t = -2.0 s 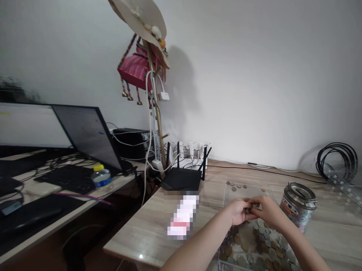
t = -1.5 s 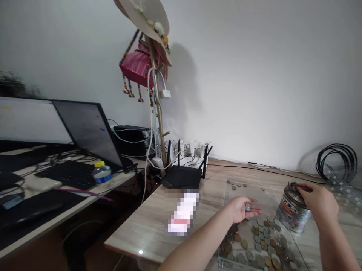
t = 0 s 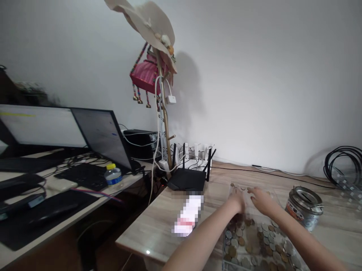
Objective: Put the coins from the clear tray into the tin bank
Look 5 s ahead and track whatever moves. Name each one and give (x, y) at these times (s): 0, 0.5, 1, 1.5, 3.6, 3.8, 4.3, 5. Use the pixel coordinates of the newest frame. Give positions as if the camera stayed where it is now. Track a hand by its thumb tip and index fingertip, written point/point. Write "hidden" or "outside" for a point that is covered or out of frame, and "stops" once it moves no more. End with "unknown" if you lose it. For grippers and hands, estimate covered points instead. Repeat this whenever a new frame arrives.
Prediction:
handful of mixed coins: hidden hidden hidden hidden (259, 240) (261, 238) (251, 210) (249, 204)
right hand: (255, 196)/(251, 192) (257, 210)/(257, 210) outside/(272, 250) outside/(282, 270) (292, 261)/(293, 258) (269, 229)/(269, 228) (262, 202)/(260, 202) (306, 194)/(306, 197)

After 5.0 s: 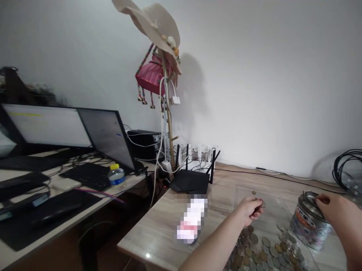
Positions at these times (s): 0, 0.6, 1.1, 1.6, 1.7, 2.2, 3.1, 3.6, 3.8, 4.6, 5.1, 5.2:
silver coin: (263, 203) (262, 203) (310, 194) hidden hidden hidden hidden hidden hidden hidden hidden hidden
left hand: (263, 201)/(262, 205) (262, 198)/(262, 204) (259, 205)/(264, 205) (261, 202)/(261, 204) (264, 203)/(263, 206) (267, 203)/(266, 209) (265, 203)/(263, 206) (260, 209)/(264, 205) (262, 206)/(262, 203) (260, 206)/(263, 204) (263, 206)/(261, 198) (266, 207)/(263, 198)
right hand: (317, 200)/(316, 204) (266, 207)/(261, 199) (310, 197)/(308, 193) (320, 198)/(319, 194) (310, 194)/(309, 187) (268, 204)/(264, 202) (291, 195)/(289, 190) (302, 195)/(302, 190) (318, 200)/(318, 199) (297, 195)/(294, 190) (320, 201)/(321, 200) (316, 198)/(317, 195)

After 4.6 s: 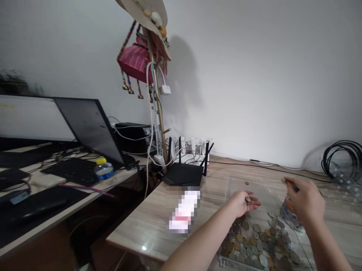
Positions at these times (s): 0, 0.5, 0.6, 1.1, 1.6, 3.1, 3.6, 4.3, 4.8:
handful of mixed coins: (248, 199) (248, 202) (250, 203) (253, 207) (248, 199) hidden hidden hidden hidden
left hand: (252, 196)/(255, 194) (255, 195)/(254, 188) (257, 197)/(255, 188) (260, 203)/(258, 187) (251, 192)/(254, 191) (248, 195)/(253, 193) (265, 197)/(262, 190) (250, 228)/(248, 221) (257, 249)/(251, 230)
right hand: (287, 184)/(285, 180) (309, 189)/(309, 189) (306, 186)/(307, 183) (265, 194)/(261, 193) (307, 189)/(308, 188) (313, 182)/(313, 176) (288, 183)/(283, 179) (269, 219)/(269, 214) (261, 236)/(257, 225)

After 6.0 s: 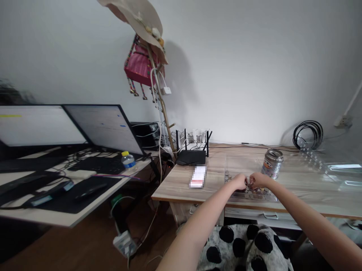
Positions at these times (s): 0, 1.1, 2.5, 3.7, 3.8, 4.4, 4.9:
handful of mixed coins: hidden (234, 175) (232, 176) (221, 176) stops
left hand: (246, 189)/(249, 186) (237, 168)/(238, 173) (235, 170)/(234, 174) (219, 173)/(220, 171) stops
right hand: (254, 188)/(252, 184) (257, 187)/(255, 184) (245, 186)/(243, 183) (231, 192)/(231, 189) (231, 193)/(231, 191) stops

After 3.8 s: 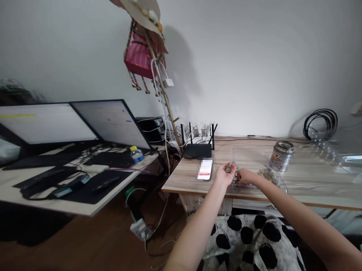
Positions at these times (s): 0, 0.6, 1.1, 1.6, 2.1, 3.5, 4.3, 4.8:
handful of mixed coins: (228, 169) (227, 170) (228, 171) (232, 172) (241, 171) (246, 160) (245, 159) (244, 158)
dark round coin: hidden hidden hidden hidden hidden hidden (254, 143) (280, 142)
left hand: (226, 165)/(228, 164) (226, 166)/(227, 164) (227, 166)/(227, 165) (230, 167)/(231, 166) (240, 166)/(242, 166) (251, 155)/(254, 157) (247, 152)/(251, 155) (245, 156)/(247, 154)
right hand: (238, 185)/(238, 183) (238, 188)/(238, 184) (241, 187)/(240, 185) (250, 186)/(247, 184) (252, 163)/(252, 163) (281, 142)/(282, 141) (257, 143)/(255, 144) (280, 140)/(280, 141)

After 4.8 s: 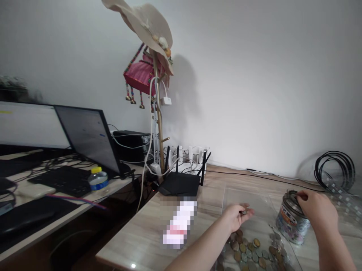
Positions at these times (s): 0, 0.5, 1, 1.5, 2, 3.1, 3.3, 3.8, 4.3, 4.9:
handful of mixed coins: (243, 212) (246, 214) (249, 217) (245, 214) (245, 216) (245, 215) (245, 218) (248, 220) (246, 214) (246, 214)
brass coin: hidden hidden (252, 213) (250, 207) (297, 198) hidden hidden hidden hidden hidden
silver coin: hidden hidden hidden hidden hidden (246, 205) (250, 204) (261, 197) (301, 198) hidden
left hand: (245, 210)/(248, 206) (250, 202)/(252, 209) (252, 211)/(254, 213) (249, 204)/(252, 210) (250, 212)/(250, 209) (249, 207)/(254, 211) (253, 207)/(259, 215) (255, 212)/(262, 217) (249, 211)/(252, 208) (250, 206)/(257, 211)
right hand: (297, 194)/(297, 194) (248, 211)/(248, 209) (305, 199)/(303, 200) (249, 209)/(248, 210) (300, 198)/(301, 199) (302, 200)/(302, 199) (284, 190)/(284, 184) (267, 198)/(261, 196) (306, 201)/(302, 199) (255, 214)/(249, 213)

